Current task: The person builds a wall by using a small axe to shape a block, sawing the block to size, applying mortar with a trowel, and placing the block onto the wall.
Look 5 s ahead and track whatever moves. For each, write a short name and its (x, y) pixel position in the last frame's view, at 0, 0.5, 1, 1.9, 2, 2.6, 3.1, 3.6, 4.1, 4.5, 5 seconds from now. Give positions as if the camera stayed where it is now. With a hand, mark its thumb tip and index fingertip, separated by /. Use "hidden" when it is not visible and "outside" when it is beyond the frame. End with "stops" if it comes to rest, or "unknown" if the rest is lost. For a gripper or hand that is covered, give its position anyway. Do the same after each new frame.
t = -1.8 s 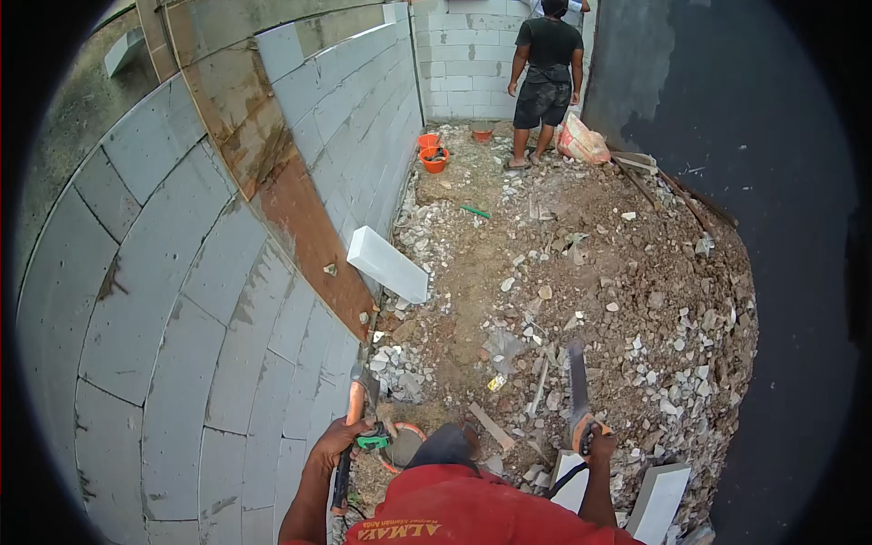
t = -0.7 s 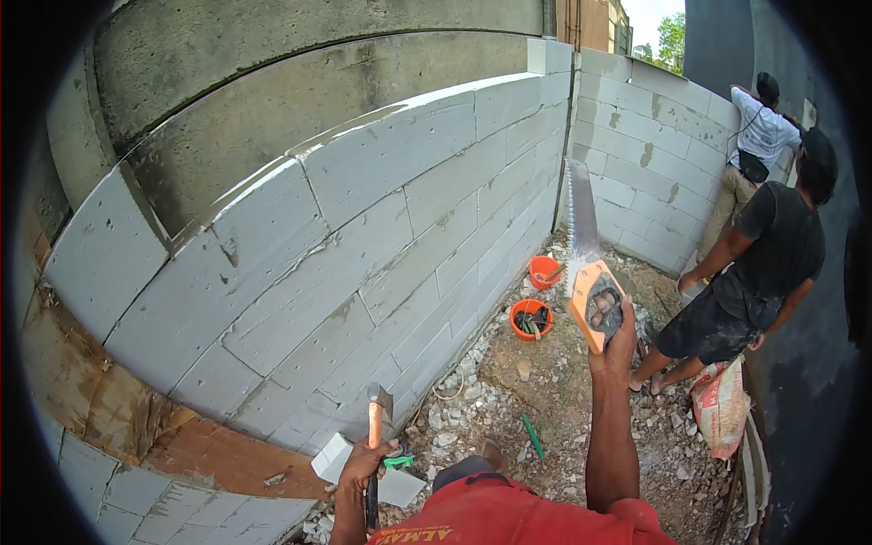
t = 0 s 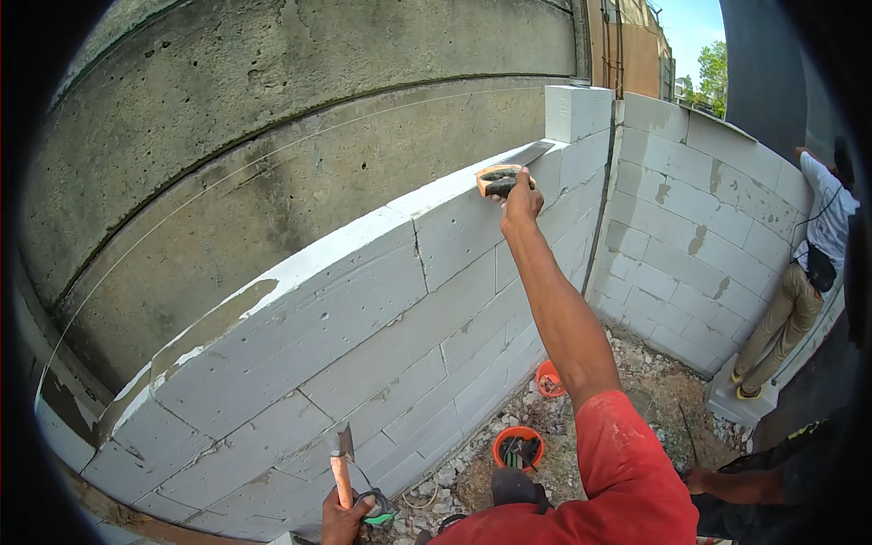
small axe with orange and black handle: (343, 488) (401, 397) (412, 321) (380, 387) (374, 354) (366, 380) (146, 405) (148, 402) (149, 388) (158, 384) (145, 399)
green and black tape measure: (377, 510) (448, 405) (459, 328) (443, 179) stops
left hand: (373, 497)/(357, 494) (435, 399)/(415, 402) (458, 316)/(432, 322) (399, 381)/(372, 372) (393, 360)/(369, 349) (234, 477)/(234, 481) (199, 496)/(196, 492) (225, 503)/(214, 492) (143, 419)/(130, 403) stops
right hand: (523, 164)/(514, 171) (504, 165)/(497, 176) (479, 310)/(452, 310) (448, 265)/(425, 254) (441, 364)/(399, 329) (356, 403)/(356, 377) (153, 424)/(142, 391) (157, 422)/(152, 407) (156, 410)/(153, 395) (164, 406)/(162, 390) (150, 417)/(151, 404)

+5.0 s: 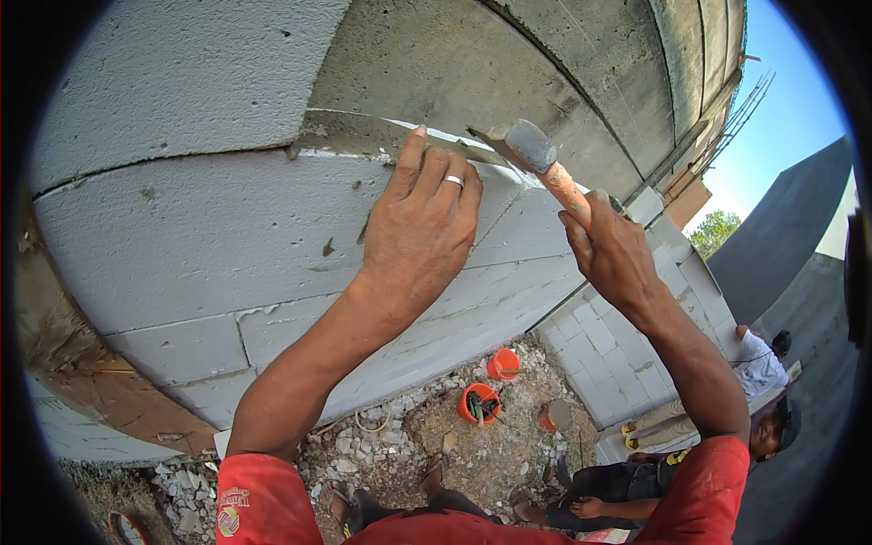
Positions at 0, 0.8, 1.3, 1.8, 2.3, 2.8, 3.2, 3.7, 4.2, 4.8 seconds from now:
small axe with orange and black handle: (570, 196) (558, 169) (552, 149) (530, 159) (556, 161) (580, 199) (561, 194) (600, 211) (573, 208) (584, 216)
left hand: (452, 195)/(461, 166) (453, 182)/(458, 150) (447, 192)/(452, 166) (448, 189)/(457, 161) (451, 190)/(460, 160) (446, 189)/(455, 161) (445, 187)/(456, 158) (449, 184)/(459, 158) (435, 186)/(451, 155) (435, 185)/(448, 155)
right hand: (565, 214)/(584, 209) (546, 181)/(563, 167) (550, 179)/(567, 175) (534, 183)/(553, 180) (552, 182)/(571, 180) (567, 207)/(584, 201) (565, 213)/(584, 208) (589, 225)/(605, 223) (573, 222)/(592, 215) (580, 226)/(597, 217)

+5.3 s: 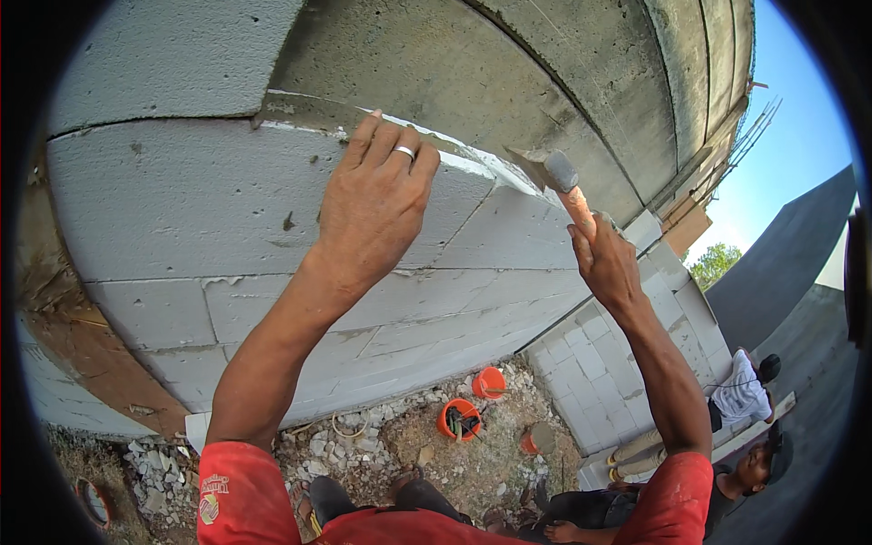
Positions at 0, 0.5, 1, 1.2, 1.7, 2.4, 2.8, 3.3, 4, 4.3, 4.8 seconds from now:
small axe with orange and black handle: (580, 214) (569, 196) (581, 217) (582, 207) (580, 207) (591, 225) (571, 187) (536, 166) (547, 168) (567, 189) (544, 179)
left hand: (403, 167)/(419, 138) (397, 165)/(412, 143) (398, 166)/(411, 148) (393, 166)/(410, 143) (400, 165)/(412, 146) (401, 167)/(412, 147) (400, 170)/(411, 142) (416, 172)/(422, 147) (424, 173)/(429, 146) (420, 176)/(425, 147) (408, 177)/(415, 148)
right hand: (570, 227)/(587, 223) (568, 222)/(585, 217) (571, 222)/(587, 216) (572, 222)/(588, 215) (573, 227)/(589, 222) (581, 229)/(596, 226) (555, 204)/(575, 198) (534, 188)/(556, 186) (541, 187)/(561, 190) (557, 202)/(577, 201) (548, 192)/(565, 190)

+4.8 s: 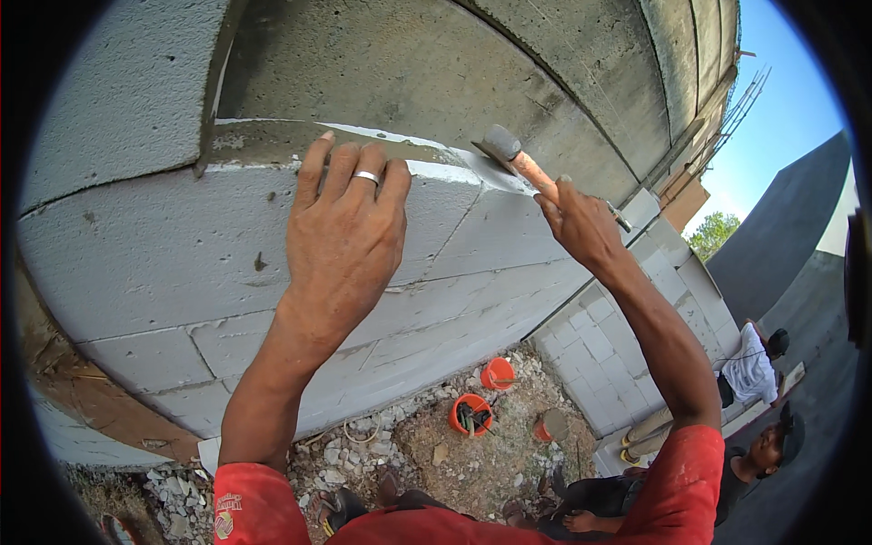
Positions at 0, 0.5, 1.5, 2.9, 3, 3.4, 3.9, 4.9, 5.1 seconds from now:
small axe with orange and black handle: (538, 178) (543, 181) (562, 188) (428, 450) (422, 452) (393, 446) (479, 427) (400, 456) (413, 442)
left hand: (391, 196)/(396, 163) (386, 195)/(391, 163) (387, 192)/(392, 160) (408, 441)/(401, 447) (406, 453)/(395, 466) (396, 451)/(394, 454) (482, 433)/(470, 426) (405, 465)/(390, 468) (416, 447)/(402, 452)
right hand: (543, 193)/(562, 189) (537, 191)/(557, 190) (559, 211)/(577, 210) (420, 466)/(424, 461) (413, 470)/(417, 464) (489, 438)/(485, 446) (514, 413)/(511, 417) (615, 215)/(609, 221) (636, 235)/(630, 232)

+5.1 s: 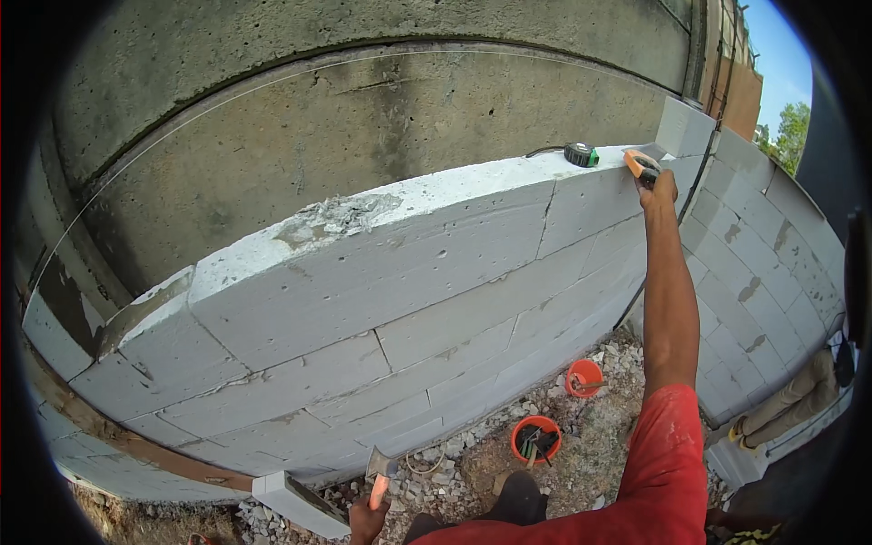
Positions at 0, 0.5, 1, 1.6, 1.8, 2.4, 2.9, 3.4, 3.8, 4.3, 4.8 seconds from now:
small axe with orange and black handle: (376, 496) (592, 255) (615, 144) (632, 152) stops
hand saw with orange handle: (647, 161) (683, 300) (690, 372) (701, 340) (698, 318) (558, 246) (510, 256) (178, 331) (184, 325) (135, 356) (135, 341)
green and black tape measure: (580, 155) (580, 155) (580, 155) (562, 156) (567, 149) (579, 151) stops
left hand: (387, 499)/(376, 503) (574, 274)/(555, 248) (630, 154)/(616, 145) (566, 159)/(538, 138) (576, 152)/(541, 149) (559, 337)/(587, 301) (263, 334)/(224, 304) (191, 325)/(171, 324) (231, 373)/(212, 371) (272, 419)/(256, 417) (218, 411)/(202, 405)
right hand: (660, 165)/(654, 164) (692, 357)/(686, 353) (694, 440)/(686, 435) (718, 403)/(710, 399) (720, 381)/(711, 377) (615, 262)/(597, 265) (612, 259)/(593, 260) (307, 355)/(268, 310) (322, 346)/(266, 304) (234, 363)/(231, 342) (231, 358)/(212, 324)

